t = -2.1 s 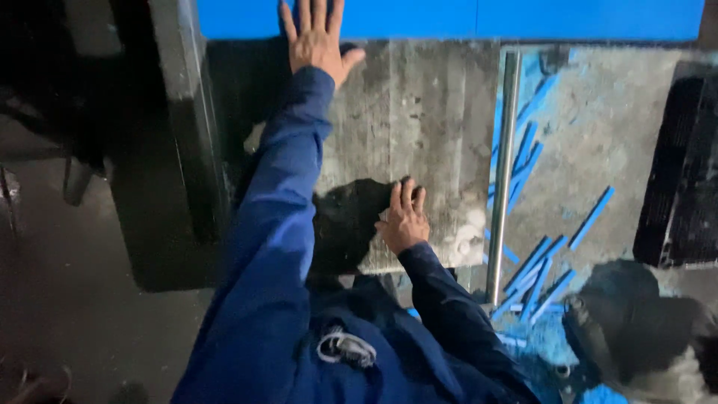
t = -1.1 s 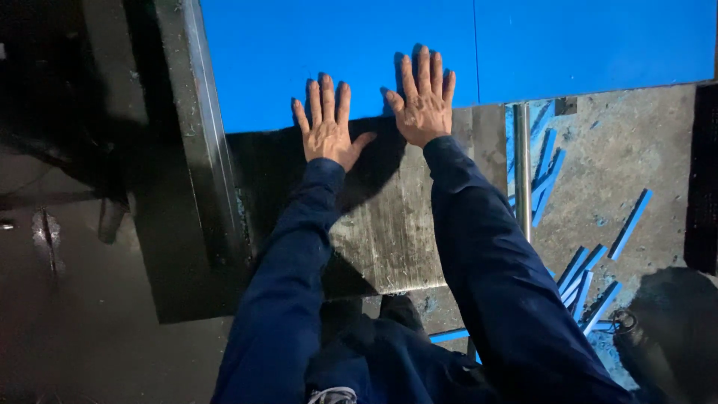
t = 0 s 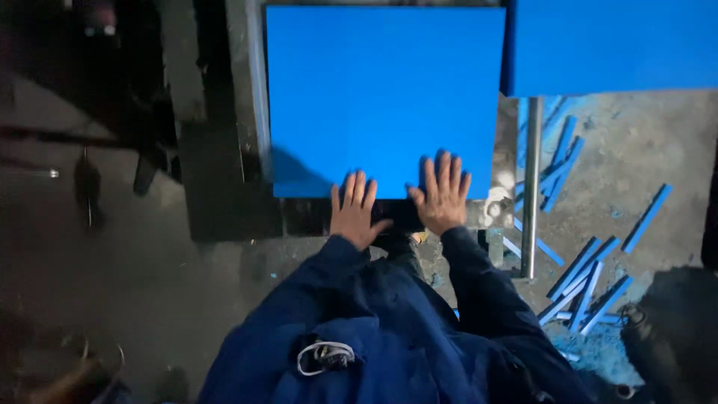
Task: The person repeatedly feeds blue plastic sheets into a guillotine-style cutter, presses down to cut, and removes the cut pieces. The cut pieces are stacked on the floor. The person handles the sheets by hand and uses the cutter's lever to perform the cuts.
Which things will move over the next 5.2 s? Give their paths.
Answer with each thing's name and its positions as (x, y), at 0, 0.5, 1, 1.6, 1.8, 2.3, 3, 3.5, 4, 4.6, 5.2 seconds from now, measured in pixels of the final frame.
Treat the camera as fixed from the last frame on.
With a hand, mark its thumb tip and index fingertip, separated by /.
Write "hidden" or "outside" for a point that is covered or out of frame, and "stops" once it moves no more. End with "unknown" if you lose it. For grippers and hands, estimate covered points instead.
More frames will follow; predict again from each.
blue plastic sheet: (384, 101) (386, 116) (397, 131) (420, 129) (455, 111) (638, 49) outside stops
left hand: (388, 221)/(371, 180) (295, 185)/(268, 182) (310, 213)/(286, 215) (337, 194)/(315, 190) (375, 179)/(352, 174) (573, 119)/(561, 101) (398, 181)/(384, 135) (382, 190)/(379, 146) stops
right hand: (411, 188)/(429, 159) (486, 207)/(497, 203) (506, 205)/(513, 206) (543, 195)/(539, 199) (584, 180)/(577, 182) (594, 161)/(590, 159) (442, 186)/(459, 137) (424, 193)/(444, 141) stops

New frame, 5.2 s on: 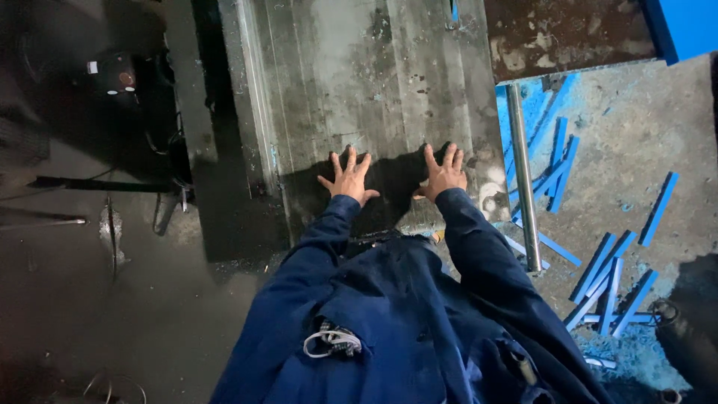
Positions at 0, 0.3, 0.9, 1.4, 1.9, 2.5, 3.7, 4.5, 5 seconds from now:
blue plastic sheet: hidden hidden hidden hidden hidden outside (346, 3) (348, 24) (354, 50)
left hand: (376, 198)/(368, 156) (376, 198)/(369, 156) (378, 194)/(369, 154) (382, 164)/(371, 126) (379, 155)/(368, 120) (378, 130)/(367, 91) (369, 33)/outside (378, 86)/(362, 43) (384, 126)/(369, 88)
right hand: (416, 197)/(428, 145) (416, 198)/(427, 145) (410, 187)/(421, 140) (408, 181)/(421, 134) (408, 183)/(419, 131) (408, 183)/(418, 131) (401, 127)/(411, 87) (387, 72)/(402, 40) (394, 114)/(408, 85)

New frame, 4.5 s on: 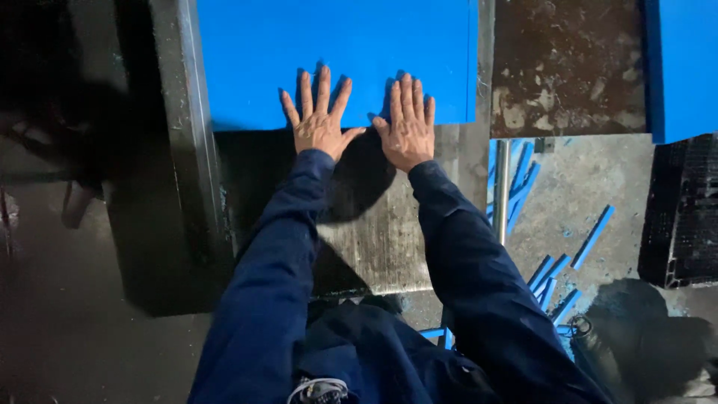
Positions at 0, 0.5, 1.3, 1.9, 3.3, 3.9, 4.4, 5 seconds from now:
blue plastic sheet: (334, 58) (340, 95) (351, 188) (354, 193) (463, 224) (519, 246) (671, 181) (713, 108)
narrow blue plastic strip: (472, 59) (472, 59) (515, 161) hidden hidden hidden hidden hidden
left hand: (363, 134)/(349, 81) (365, 182)/(352, 138) (370, 290)/(354, 248) (273, 263)/(231, 250) (367, 309)/(352, 334) (388, 251)/(383, 245) (552, 166)/(531, 166) (601, 179)/(586, 181)
right hand: (375, 119)/(398, 84) (378, 172)/(398, 139) (523, 227)/(522, 230) (457, 255)/(471, 246) (543, 274)/(536, 263) (584, 309)/(575, 298) (654, 238)/(647, 233) (660, 170)/(638, 168)

